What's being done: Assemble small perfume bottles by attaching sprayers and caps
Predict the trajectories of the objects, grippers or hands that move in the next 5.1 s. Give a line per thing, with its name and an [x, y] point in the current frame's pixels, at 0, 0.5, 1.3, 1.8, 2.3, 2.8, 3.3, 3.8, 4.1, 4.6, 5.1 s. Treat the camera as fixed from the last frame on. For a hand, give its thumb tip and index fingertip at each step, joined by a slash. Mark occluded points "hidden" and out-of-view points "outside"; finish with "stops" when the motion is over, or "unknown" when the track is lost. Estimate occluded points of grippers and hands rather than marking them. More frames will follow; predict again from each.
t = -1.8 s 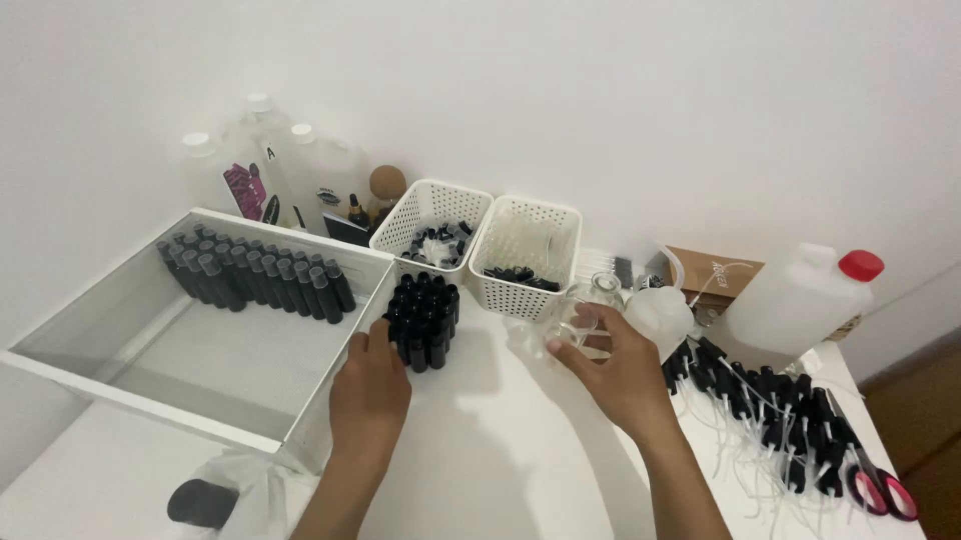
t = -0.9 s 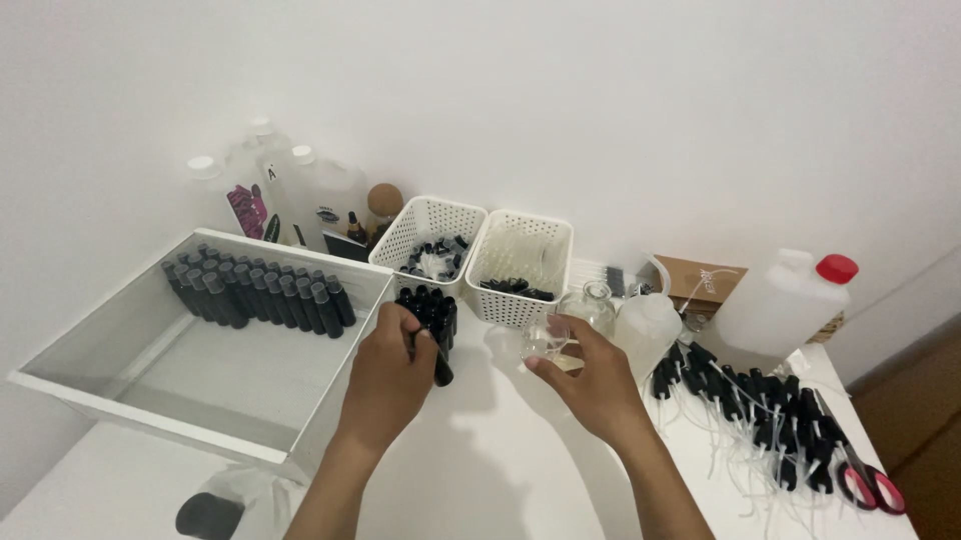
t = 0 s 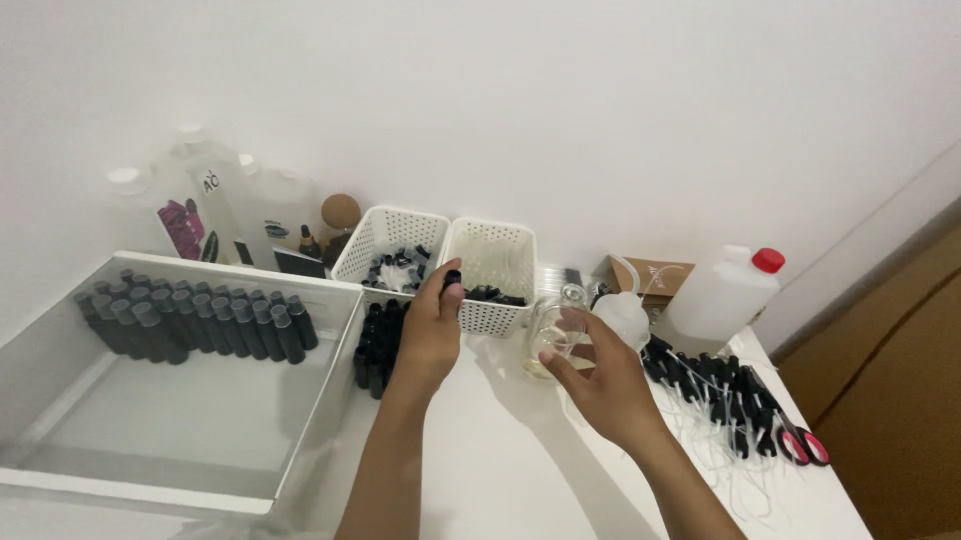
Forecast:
small clear glass beaker: [557, 333] [556, 313] [556, 258] [545, 257] [533, 255] [529, 253] stops
small black perfume bottle: [452, 293] [470, 284] [505, 287] [507, 287] [501, 288] stops
left hand: [454, 278]/[457, 260] [469, 293]/[467, 269] [509, 300]/[501, 274] [513, 302]/[506, 273] [506, 299]/[498, 274] stops
right hand: [542, 354]/[566, 311] [545, 333]/[570, 288] [549, 279]/[555, 231] [543, 281]/[548, 231] [537, 279]/[531, 227] [535, 278]/[525, 227] [536, 278]/[522, 229] [536, 275]/[519, 230] stops

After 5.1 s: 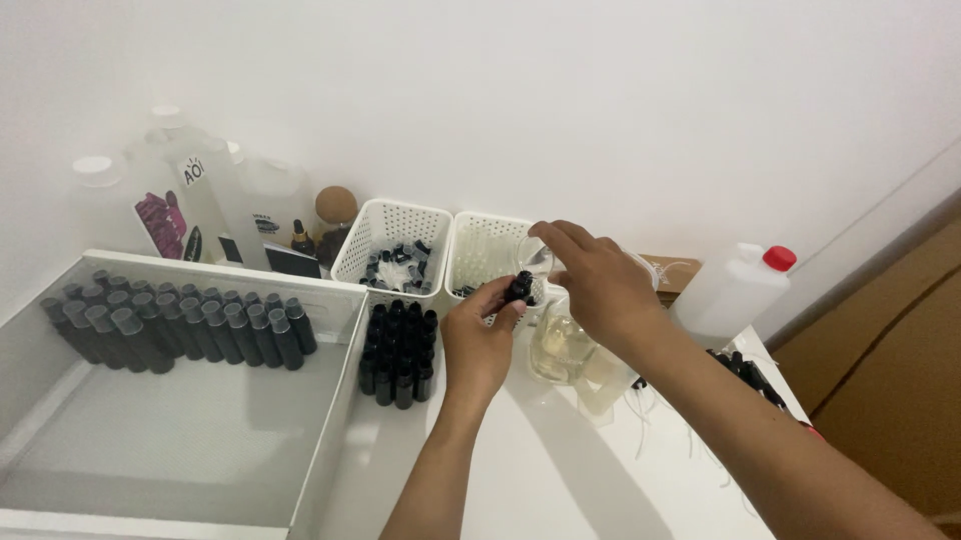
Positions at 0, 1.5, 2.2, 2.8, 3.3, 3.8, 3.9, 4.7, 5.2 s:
right hand: [557, 282]/[537, 235] [563, 280]/[532, 232] [558, 277]/[529, 232] [568, 279]/[532, 233] [578, 285]/[534, 239] [585, 285]/[530, 236] [582, 284]/[529, 235] [589, 270]/[514, 234] [590, 276]/[518, 238]

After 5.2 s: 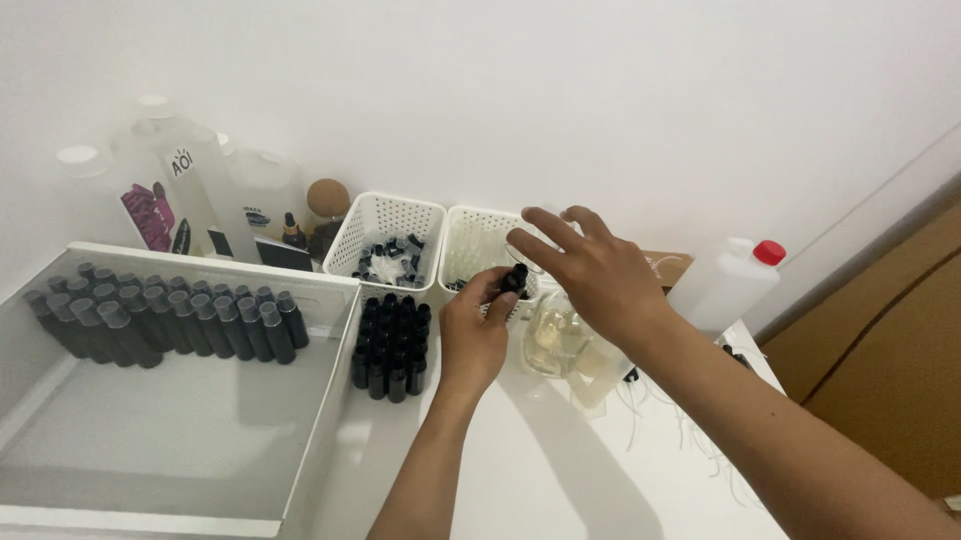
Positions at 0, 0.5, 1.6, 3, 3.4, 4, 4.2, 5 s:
small clear glass beaker: [538, 239] [539, 237] [578, 441] [601, 447] stops
small black perfume bottle: [509, 285] [510, 283] [475, 270] [486, 279] [490, 280] [484, 278] [489, 279] [519, 290]
black sprayer with dip tube: hidden hidden hidden hidden hidden [644, 363] [700, 309] [613, 273]
left hand: [511, 295]/[512, 271] [512, 294]/[511, 270] [478, 276]/[465, 253] [486, 280]/[472, 262] [492, 284]/[478, 262] [486, 282]/[470, 263] [495, 282]/[478, 262] [535, 296]/[522, 268]
right hand: [584, 269]/[512, 230] [580, 268]/[512, 234] [562, 468]/[590, 427] unknown

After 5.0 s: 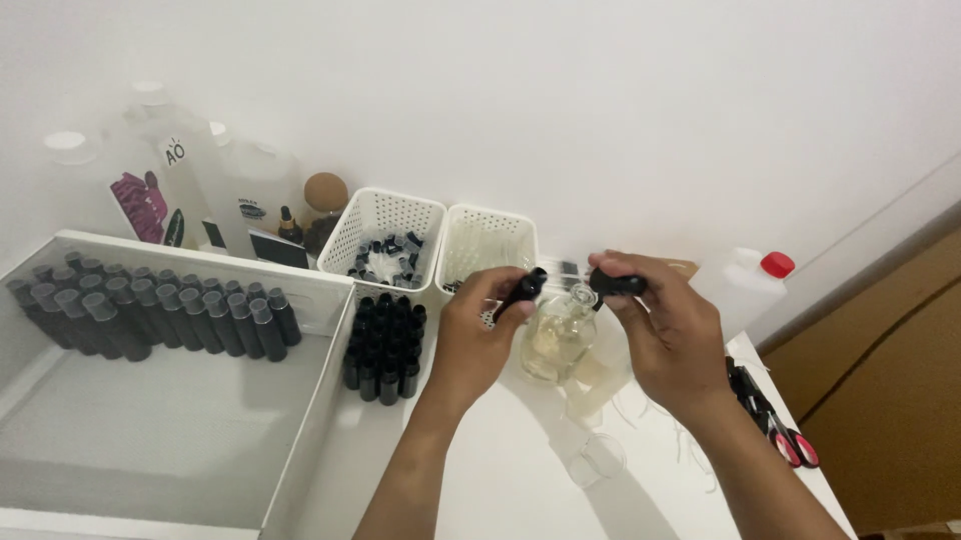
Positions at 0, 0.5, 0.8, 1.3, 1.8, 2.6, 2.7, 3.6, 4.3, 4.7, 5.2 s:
small black perfume bottle: [518, 295] [523, 305] [520, 315] [491, 300] [495, 295] [498, 306] [498, 306] [501, 290] [473, 279] [505, 261] [555, 256]
black sprayer with dip tube: [616, 283] [566, 282] [568, 297] [525, 271] [507, 260] [508, 255] [508, 255] [516, 260] [460, 234] [500, 221] [555, 208]
left hand: [534, 302]/[522, 273] [537, 306]/[542, 284] [553, 321]/[543, 276] [509, 286]/[510, 276] [481, 274]/[510, 280] [494, 285]/[514, 290] [496, 288]/[516, 290] [501, 291]/[511, 301] [474, 269]/[478, 246] [409, 218]/[421, 215] [402, 267]/[397, 256]
right hand: [612, 291]/[610, 266] [560, 294]/[557, 274] [544, 288]/[557, 306] [523, 271]/[523, 263] [487, 266]/[485, 257] [504, 262]/[487, 250] [507, 258]/[481, 259] [503, 259]/[481, 272] [498, 286]/[473, 260] [511, 282]/[503, 265] [562, 268]/[565, 269]

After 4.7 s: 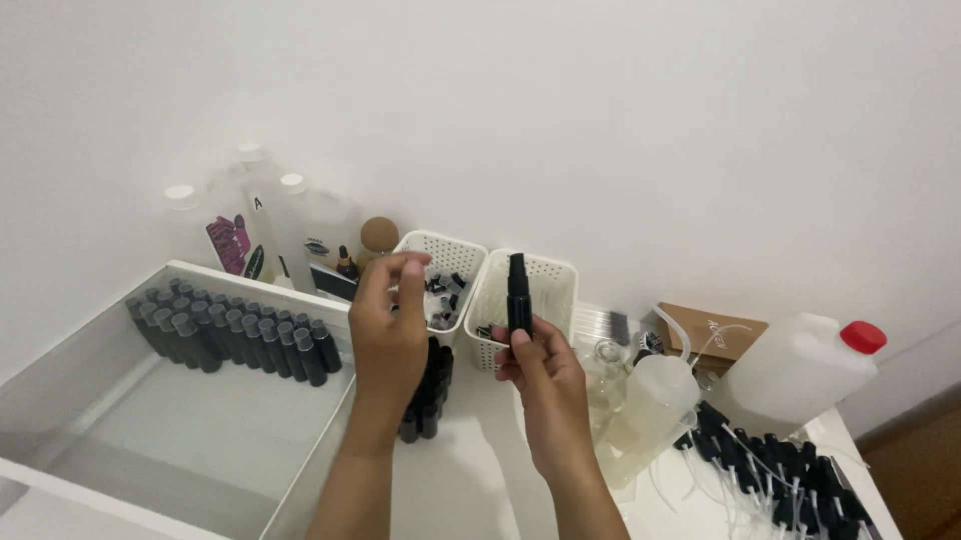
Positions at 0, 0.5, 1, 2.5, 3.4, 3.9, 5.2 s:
small black perfume bottle: [520, 312] [568, 311] [542, 314] [416, 358] [213, 350] hidden hidden
black sprayer with dip tube: [517, 272] [570, 262] [540, 264] [408, 322] [200, 322] hidden hidden
small clear plastic cap: hidden hidden [454, 251] [406, 310] [197, 314] hidden hidden
clear plastic measuring cylinder: [650, 447] [650, 447] [650, 447] [650, 447] [650, 447] [650, 447] [536, 369]
left hand: [417, 267]/[433, 264] [444, 307]/[441, 295] [461, 244]/[470, 245] [413, 327]/[420, 297] [203, 336]/[210, 322] [246, 331]/[242, 311] [527, 424]/[516, 396]
right hand: [521, 335]/[519, 316] [574, 325]/[579, 326] [544, 330]/[546, 303] [541, 337]/[485, 342] [513, 348]/[493, 343] [535, 353]/[518, 337] [573, 413]/[619, 349]

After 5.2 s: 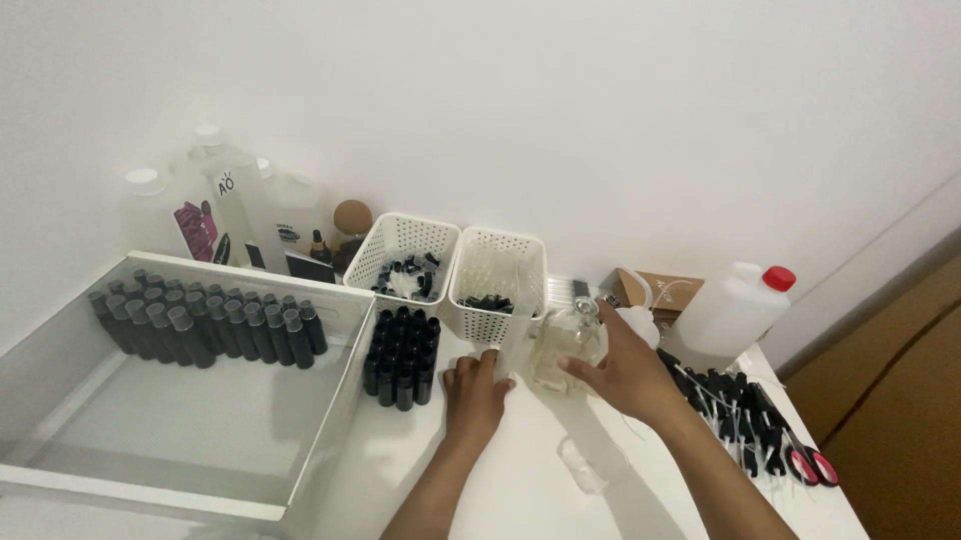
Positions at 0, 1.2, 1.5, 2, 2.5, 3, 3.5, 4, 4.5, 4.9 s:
glass bottle of yellowish perfume: [568, 349] [564, 365] [590, 353] [597, 358] [607, 348] [607, 348] [611, 346] stops
right hand: [561, 359]/[594, 302] [545, 378]/[592, 320] [564, 364]/[592, 290] [566, 370]/[561, 300] [572, 363]/[560, 293] [575, 361]/[563, 293] stops

